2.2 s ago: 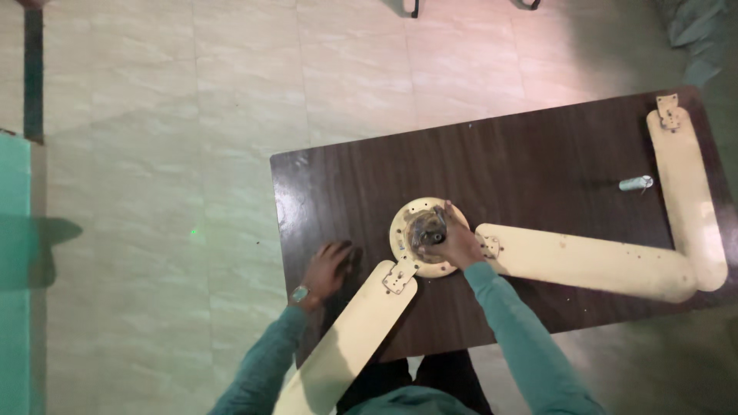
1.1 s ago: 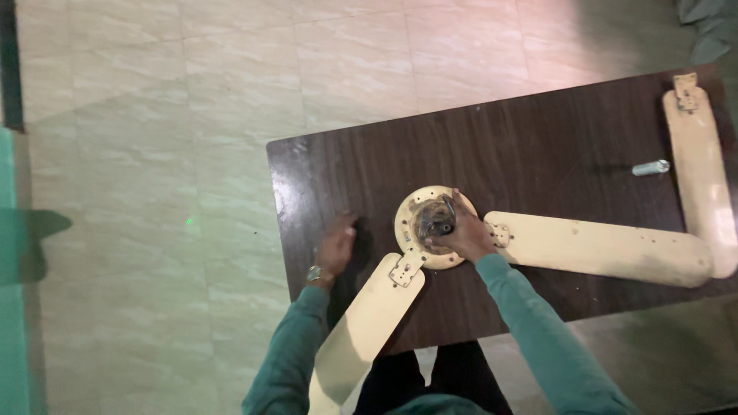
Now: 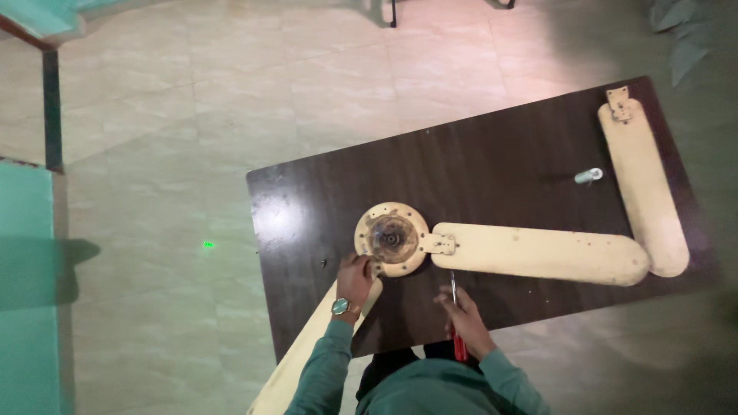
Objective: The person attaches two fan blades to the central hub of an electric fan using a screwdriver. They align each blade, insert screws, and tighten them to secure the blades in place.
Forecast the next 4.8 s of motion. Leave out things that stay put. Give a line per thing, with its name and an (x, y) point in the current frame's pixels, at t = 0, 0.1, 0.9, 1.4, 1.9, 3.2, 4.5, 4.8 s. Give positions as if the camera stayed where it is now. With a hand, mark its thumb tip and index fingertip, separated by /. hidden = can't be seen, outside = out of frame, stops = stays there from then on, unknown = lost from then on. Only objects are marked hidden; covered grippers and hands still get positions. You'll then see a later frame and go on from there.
red-handled screwdriver: (457, 318) (463, 317) (446, 241) stops
right hand: (444, 300)/(441, 291) (447, 302)/(446, 294) (439, 262)/(443, 232) stops

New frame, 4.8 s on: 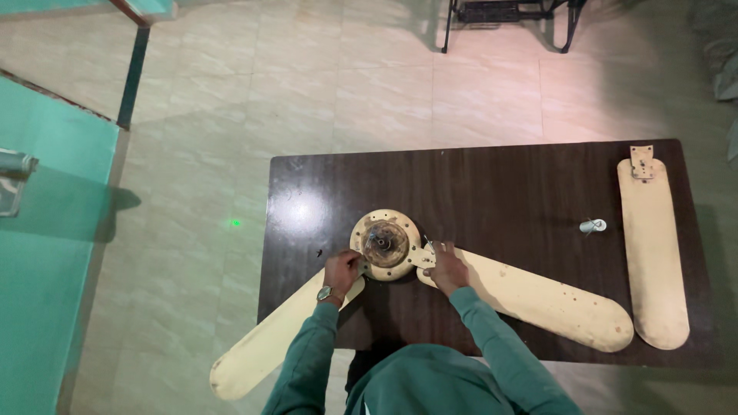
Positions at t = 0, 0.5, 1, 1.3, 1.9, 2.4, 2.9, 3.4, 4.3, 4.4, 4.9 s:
cream ceiling fan hub with two blades: (385, 244) (385, 244) (385, 245) (387, 245) (387, 244) (384, 243) (366, 246) (366, 246) (366, 246) (366, 246) (374, 246)
red-handled screwdriver: (435, 252) (435, 252) (434, 252) (437, 252) (438, 252) (433, 284) (365, 284) (359, 278) (365, 274) (365, 272) (366, 279)
left hand: (357, 259)/(360, 255) (354, 261)/(358, 245) (354, 258)/(355, 251) (353, 263)/(359, 255) (358, 261)/(363, 255) (355, 260)/(361, 252) (347, 260)/(352, 252) (355, 263)/(355, 250) (354, 262)/(355, 248) (352, 263)/(352, 247) (358, 273)/(367, 281)
right hand: (425, 273)/(432, 246) (424, 273)/(433, 246) (425, 272)/(433, 246) (426, 273)/(434, 246) (426, 274)/(434, 246) (421, 279)/(430, 254) (358, 290)/(361, 275) (359, 283)/(358, 271) (363, 279)/(364, 272) (362, 277)/(366, 272) (350, 272)/(357, 268)

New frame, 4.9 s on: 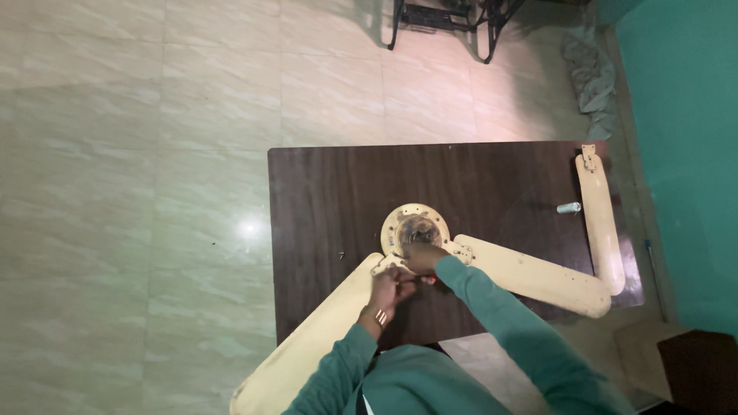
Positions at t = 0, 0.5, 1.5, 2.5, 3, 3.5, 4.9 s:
red-handled screwdriver: (422, 270) (429, 270) (434, 210) (428, 196) stops
left hand: (395, 266)/(406, 272) (382, 262)/(386, 259) (348, 259)/(339, 254) (350, 256)/(341, 253) (346, 257)/(338, 254) (347, 261)/(338, 260) (346, 256)/(338, 252)
right hand: (406, 265)/(405, 261) (427, 282)/(430, 267) (422, 216)/(428, 214) (421, 197)/(426, 202) stops

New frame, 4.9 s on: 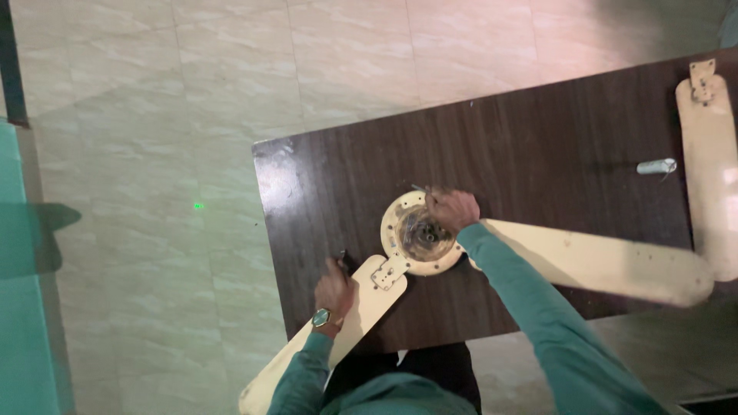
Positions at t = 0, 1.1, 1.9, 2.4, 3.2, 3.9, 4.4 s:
red-handled screwdriver: (434, 196) (393, 202) (395, 200) (424, 302) (424, 373) (425, 300) (416, 292)
small dark screw: hidden hidden hidden (378, 284) (395, 318) (411, 264) (410, 262)
left hand: (343, 270)/(335, 265) (381, 253)/(366, 239) (377, 242)/(367, 236) (370, 288)/(377, 279) (388, 315)/(395, 314) (403, 263)/(412, 262) (407, 261)/(415, 258)
right hand: (429, 194)/(436, 199) (387, 205)/(398, 205) (388, 206)/(396, 203) (410, 297)/(408, 287) (409, 339)/(409, 357) (431, 318)/(418, 297) (416, 308)/(405, 292)

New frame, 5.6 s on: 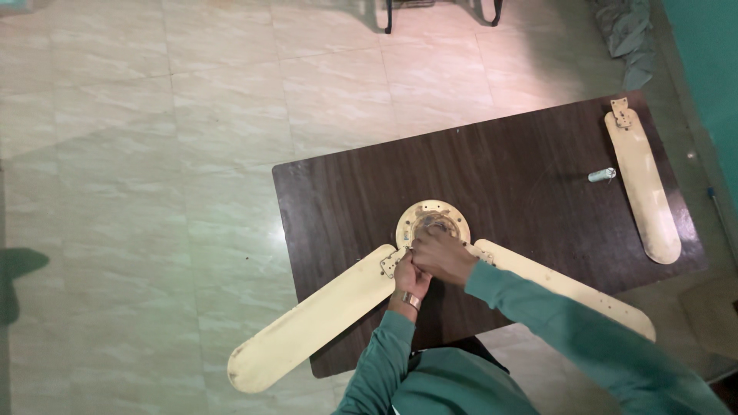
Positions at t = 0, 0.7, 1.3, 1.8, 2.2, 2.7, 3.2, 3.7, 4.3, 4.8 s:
red-handled screwdriver: (422, 246) (415, 240) (412, 238) (394, 250) (388, 245) (397, 238) (399, 241) (398, 242) (409, 232) (407, 236)
left hand: (410, 251)/(417, 247) (404, 242)/(404, 213) (414, 219)/(392, 229) (397, 252)/(380, 256) (393, 244)/(377, 251) (395, 235)/(380, 242) (397, 245)/(387, 238) (395, 233)/(382, 251) (421, 237)/(410, 226) (409, 237)/(401, 237)
right hand: (424, 260)/(425, 256) (408, 211)/(393, 212) (412, 246)/(406, 240) (443, 225)/(441, 208) (434, 232)/(427, 214) (428, 240)/(407, 224) (406, 232)/(390, 234) (421, 239)/(398, 239) (401, 226)/(393, 230) (408, 229)/(397, 229)

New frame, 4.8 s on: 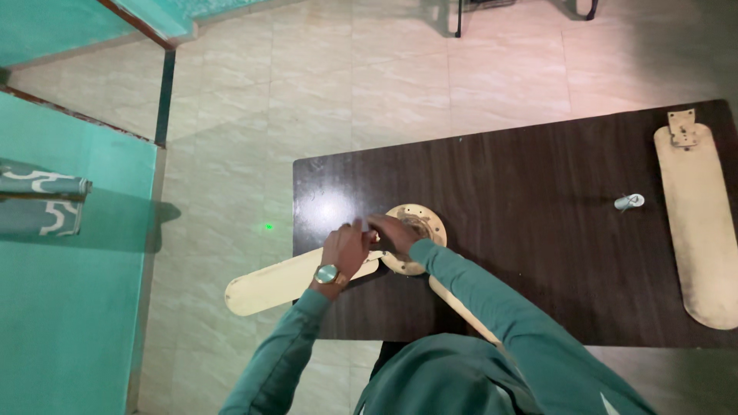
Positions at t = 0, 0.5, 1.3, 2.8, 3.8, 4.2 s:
left hand: (368, 238)/(363, 237) (362, 237)/(356, 241) (375, 239)/(372, 240) (369, 255)/(358, 248) (368, 250)/(356, 249) (371, 245)/(357, 249)
right hand: (372, 231)/(364, 230) (360, 225)/(357, 235) (414, 228)/(420, 214) (425, 257)/(417, 223) stops

